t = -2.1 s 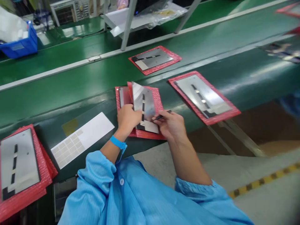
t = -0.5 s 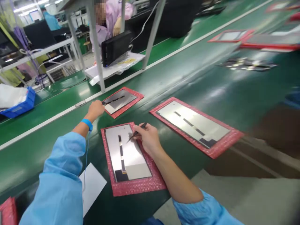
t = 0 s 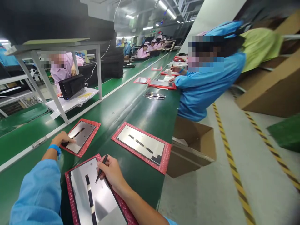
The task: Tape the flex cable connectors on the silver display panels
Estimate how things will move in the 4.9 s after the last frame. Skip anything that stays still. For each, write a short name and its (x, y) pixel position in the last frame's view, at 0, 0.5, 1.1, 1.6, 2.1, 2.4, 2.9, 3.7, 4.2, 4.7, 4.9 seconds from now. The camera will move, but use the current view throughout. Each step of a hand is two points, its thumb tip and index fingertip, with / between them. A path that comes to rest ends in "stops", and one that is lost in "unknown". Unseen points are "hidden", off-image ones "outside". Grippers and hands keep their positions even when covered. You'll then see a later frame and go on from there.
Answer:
black tweezers: (102, 167) (105, 163) (121, 157) (114, 199) outside outside outside outside outside outside outside
silver display panel on red bubble wrap: (81, 135) (74, 135) (91, 212) (101, 222) (101, 208) stops
right hand: (96, 162)/(102, 163) (101, 152)/(101, 154) (120, 149)/(120, 152) (103, 194)/(111, 195) outside outside outside outside outside outside outside

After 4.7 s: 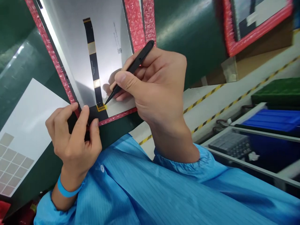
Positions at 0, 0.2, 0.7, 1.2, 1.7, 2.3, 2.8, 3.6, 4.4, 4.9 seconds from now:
black tweezers: (130, 72) (130, 72) (130, 72) (138, 69) (128, 89) outside outside (82, 75) (111, 77) (113, 76)
small yellow tape piece: (102, 108) (102, 108) (103, 107) (98, 108) (99, 117) (99, 117) (99, 117) (99, 117) hidden hidden
small gray tape piece: hidden hidden hidden hidden hidden (19, 146) (20, 146) (84, 111) (100, 111) (101, 111)
left hand: (93, 124)/(92, 107) (93, 123)/(92, 107) (98, 126)/(103, 107) (111, 125)/(107, 104) (82, 146)/(69, 129) (37, 159)/(16, 151) (38, 157)/(11, 150) (29, 158)/(10, 147) (88, 125)/(87, 111) (89, 126)/(93, 115)
right hand: (104, 68)/(122, 77) (103, 70)/(123, 78) (101, 72)/(122, 79) (119, 62)/(129, 74) (113, 86)/(121, 90) outside outside (48, 88)/(85, 76) (91, 77)/(105, 84) (92, 78)/(105, 85)

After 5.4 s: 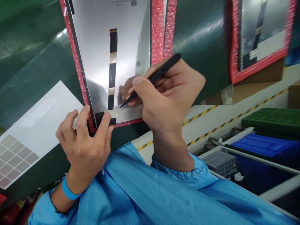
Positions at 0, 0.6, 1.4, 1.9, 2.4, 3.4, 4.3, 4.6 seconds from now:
black tweezers: (150, 80) (153, 79) (132, 64) (167, 73) (101, 83) outside (172, 49) (157, 66)
silver display panel on red bubble wrap: (112, 56) (112, 56) (98, 58) (37, 142) outside outside stops
small yellow tape piece: hidden hidden hidden hidden hidden (11, 121) (125, 88) (120, 94)
left hand: (109, 128)/(108, 114) (113, 130)/(109, 111) (106, 93)/(66, 73) outside/(19, 158) outside (16, 132)/(6, 121) (35, 125)/(35, 106) (107, 100)/(109, 85)
right hand: (129, 77)/(139, 86) (138, 70)/(145, 80) (134, 34)/(132, 54) (165, 58)/(177, 69) unknown

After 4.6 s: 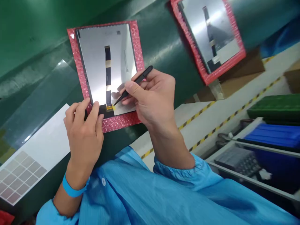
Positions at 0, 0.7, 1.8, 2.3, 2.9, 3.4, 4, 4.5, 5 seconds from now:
black tweezers: (133, 86) (135, 82) (149, 80) (149, 81) (139, 89) (17, 159) (20, 156) (57, 123) (140, 80)
small yellow tape piece: (110, 108) (112, 106) (113, 106) (112, 110) (112, 114) stops
small gray tape piece: hidden hidden hidden hidden hidden (28, 175) (28, 175) (49, 152) (117, 106)
left hand: (99, 114)/(100, 103) (101, 117)/(103, 103) (113, 122)/(116, 105) (113, 126)/(115, 106) (53, 158)/(47, 142) (45, 173)/(22, 164) (48, 172)/(30, 163) (39, 173)/(20, 161) (101, 123)/(102, 111)
right hand: (120, 82)/(128, 84) (118, 79)/(132, 84) (134, 76)/(144, 85) (136, 77)/(145, 82) (123, 87)/(134, 88) outside/(22, 156) (6, 170)/(25, 153) (40, 129)/(63, 115) (127, 74)/(137, 77)

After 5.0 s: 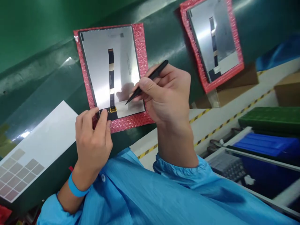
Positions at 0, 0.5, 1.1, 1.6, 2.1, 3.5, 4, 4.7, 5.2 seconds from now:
black tweezers: (147, 82) (140, 82) (137, 83) (137, 82) (137, 82) (137, 82) (139, 81) (149, 80) (147, 81)
small gray tape piece: (122, 106) (117, 109) (114, 110) (115, 110) (115, 110) (115, 110) (114, 110) (114, 110) (108, 109)
left hand: (105, 122)/(106, 110) (105, 121)/(107, 109) (106, 122)/(108, 110) (105, 122)/(111, 112) (105, 122)/(109, 110) (105, 123)/(111, 112) (106, 124)/(111, 112) (116, 124)/(111, 106) (119, 122)/(114, 105)
right hand: (136, 76)/(144, 79) (125, 81)/(136, 84) (122, 83)/(133, 86) (121, 81)/(132, 86) (122, 81)/(132, 86) (123, 83)/(131, 86) (124, 81)/(134, 85) (136, 76)/(144, 81) (136, 75)/(142, 79)

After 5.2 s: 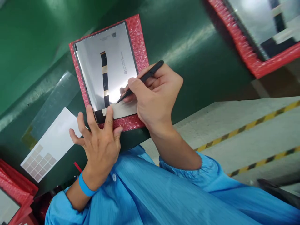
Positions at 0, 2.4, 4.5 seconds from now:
black tweezers: (140, 82) (30, 184) (16, 123)
silver display panel on red bubble wrap: (107, 72) (16, 191) outside
stack of display panels in red bubble wrap: (15, 197) (32, 192) outside
small gray tape piece: (108, 111) (26, 210) hidden
left hand: (117, 124)/(111, 108) outside/(10, 193) outside
right hand: (127, 78)/(134, 81) (8, 193)/(18, 189) outside/(25, 116)

